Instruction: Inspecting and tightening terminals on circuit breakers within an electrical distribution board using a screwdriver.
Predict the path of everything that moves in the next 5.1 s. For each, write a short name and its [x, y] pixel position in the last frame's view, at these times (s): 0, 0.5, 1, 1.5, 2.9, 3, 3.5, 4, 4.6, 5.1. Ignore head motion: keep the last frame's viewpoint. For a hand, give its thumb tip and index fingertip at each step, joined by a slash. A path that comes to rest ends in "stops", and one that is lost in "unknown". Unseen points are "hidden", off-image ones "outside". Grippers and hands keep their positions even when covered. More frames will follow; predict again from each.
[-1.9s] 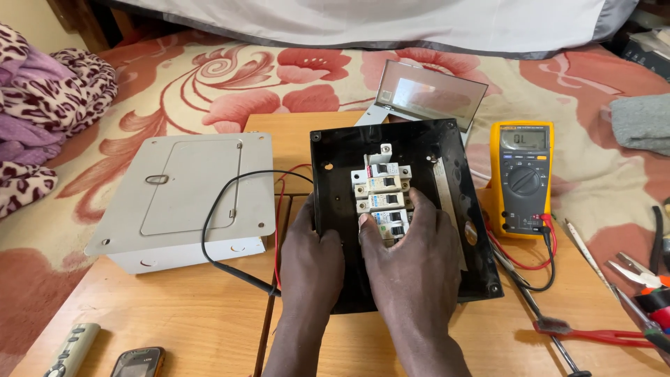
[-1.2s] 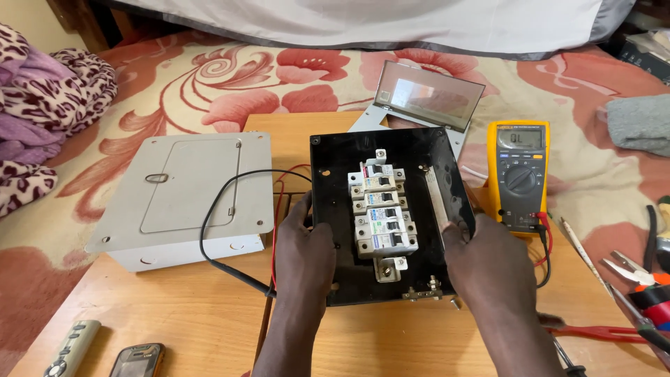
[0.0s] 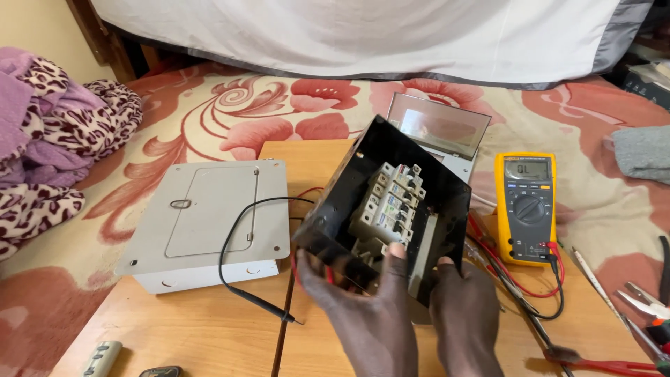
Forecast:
black distribution box with circuit breakers: [387, 215] [380, 210] [371, 212] [372, 212] [382, 208] stops
red toothbrush: [607, 367] [607, 367] hidden hidden [451, 262] [458, 253] [450, 253] [431, 256] [385, 297] [406, 302]
left hand: [393, 244]/[303, 247] [375, 258]/[355, 241] [363, 254]/[325, 227] [363, 252]/[331, 230] [347, 261]/[337, 216] [347, 262]/[336, 211] [344, 263]/[336, 211] [344, 261]/[338, 216] [345, 261]/[326, 210] [347, 260]/[333, 210]
right hand: [447, 258]/[430, 283] [407, 265]/[397, 278] [482, 299]/[502, 314] [553, 369]/[547, 344] [444, 269]/[436, 250] [453, 254]/[452, 242] [451, 258]/[441, 245] [436, 259]/[430, 264] [389, 299]/[386, 306] [407, 301]/[413, 308]

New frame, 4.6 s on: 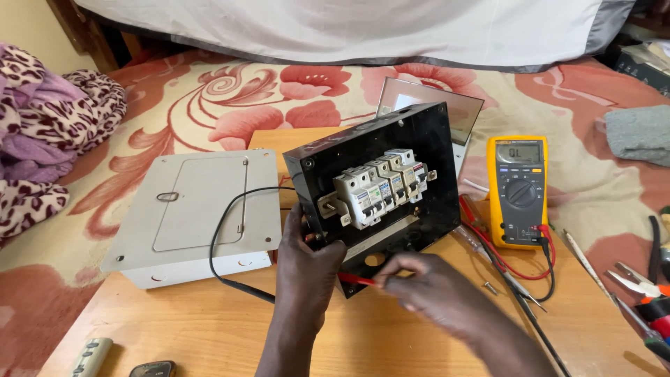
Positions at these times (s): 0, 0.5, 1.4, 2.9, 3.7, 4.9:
red toothbrush: [375, 283] [395, 288] [435, 238] [475, 240] [462, 233] [473, 229]
left hand: [335, 249]/[316, 198] [337, 247]/[323, 197] [338, 245]/[311, 197] [339, 251]/[327, 200] stops
right hand: [380, 285]/[378, 292] [399, 287]/[404, 293] [437, 238]/[444, 255] [487, 241]/[485, 249] [458, 237]/[459, 231] [477, 235]/[476, 238]

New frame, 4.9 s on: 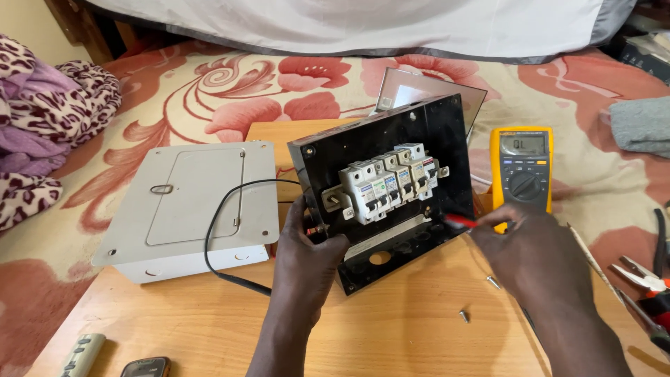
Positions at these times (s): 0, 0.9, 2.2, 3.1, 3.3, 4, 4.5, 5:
red toothbrush: [474, 224] [430, 241] [420, 279] [387, 266] [433, 243] [466, 233] [489, 230] [469, 238]
left hand: [338, 243]/[328, 192] [339, 242]/[329, 195] [343, 242]/[340, 203] stops
right hand: [479, 230]/[478, 233] [428, 242]/[429, 247] [425, 272]/[438, 289] [389, 263]/[384, 266] [431, 240]/[438, 246] [474, 229]/[479, 239] [501, 229]/[499, 229] [482, 241]/[473, 244]

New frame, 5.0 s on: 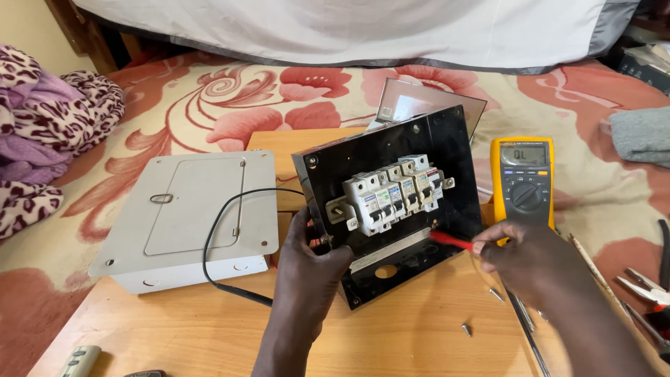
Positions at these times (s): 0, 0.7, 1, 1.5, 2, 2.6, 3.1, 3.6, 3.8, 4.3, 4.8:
red toothbrush: [471, 246] [488, 254] [481, 252] [480, 259] [511, 260] [476, 278] [487, 254] [482, 266] [477, 258] [432, 274] [473, 263]
right hand: [485, 249]/[476, 253] [507, 267]/[493, 265] [485, 257]/[483, 262] [486, 258]/[487, 263] [524, 266]/[521, 269] [484, 274]/[486, 279] [496, 258]/[493, 264] [487, 263]/[492, 271] [486, 256]/[485, 267] [435, 273]/[442, 283] [476, 262]/[468, 264]

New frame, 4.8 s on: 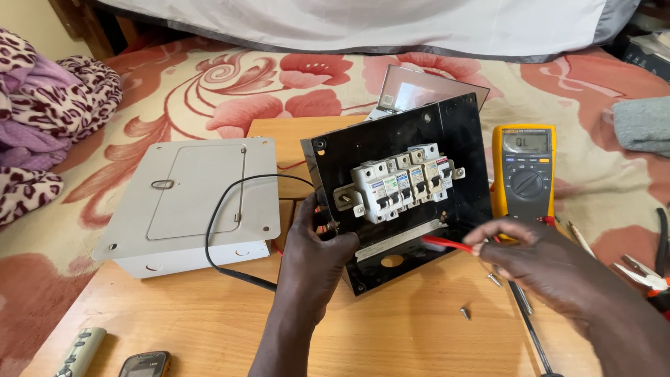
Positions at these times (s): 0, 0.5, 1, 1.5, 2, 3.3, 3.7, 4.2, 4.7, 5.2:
red toothbrush: [471, 249] [445, 257] [458, 255] [474, 246] [413, 262] [393, 271] [435, 255] [387, 266] [424, 253] [422, 249]
right hand: [474, 249]/[466, 250] [447, 259]/[441, 263] [459, 253]/[458, 266] [479, 247]/[476, 254] [416, 265]/[408, 270] [395, 273]/[392, 280] [436, 257]/[425, 260] [389, 264]/[389, 268] [423, 253]/[425, 258] [420, 243]/[426, 252]

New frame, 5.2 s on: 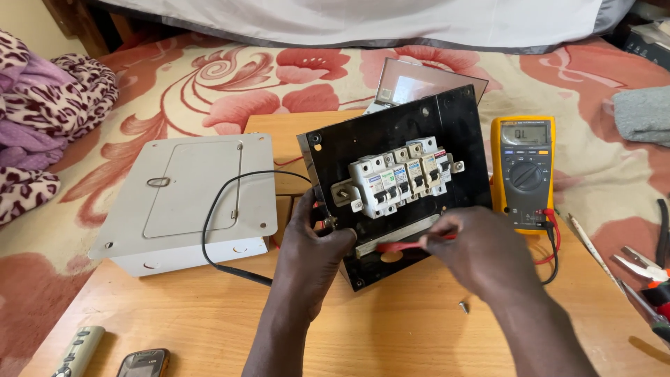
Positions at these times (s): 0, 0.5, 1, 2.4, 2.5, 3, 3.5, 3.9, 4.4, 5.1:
black distribution box with circuit breakers: [397, 184] [396, 186] [397, 185] [406, 191] [405, 191] [405, 189] [402, 189] [395, 189] [393, 171] [391, 167]
red toothbrush: [421, 244] [417, 247] [483, 222] [459, 254] [453, 260] [425, 262] [425, 248] [457, 232] [447, 211] [471, 185]
left hand: [347, 238]/[343, 189] [348, 235]/[344, 190] [346, 235]/[342, 190] [348, 237]/[338, 186] [348, 238]/[334, 187] [349, 237]/[341, 187] [349, 237]/[335, 184] [353, 227]/[341, 191] [368, 223]/[339, 188] [325, 196]/[312, 191]
right hand: [419, 238]/[424, 246] [413, 244]/[425, 249] [499, 219]/[484, 223] [467, 255]/[459, 258] [452, 255]/[449, 263] [428, 257]/[421, 263] [428, 246]/[430, 258] [427, 239]/[459, 266] [433, 229]/[420, 218] [460, 187]/[450, 198]

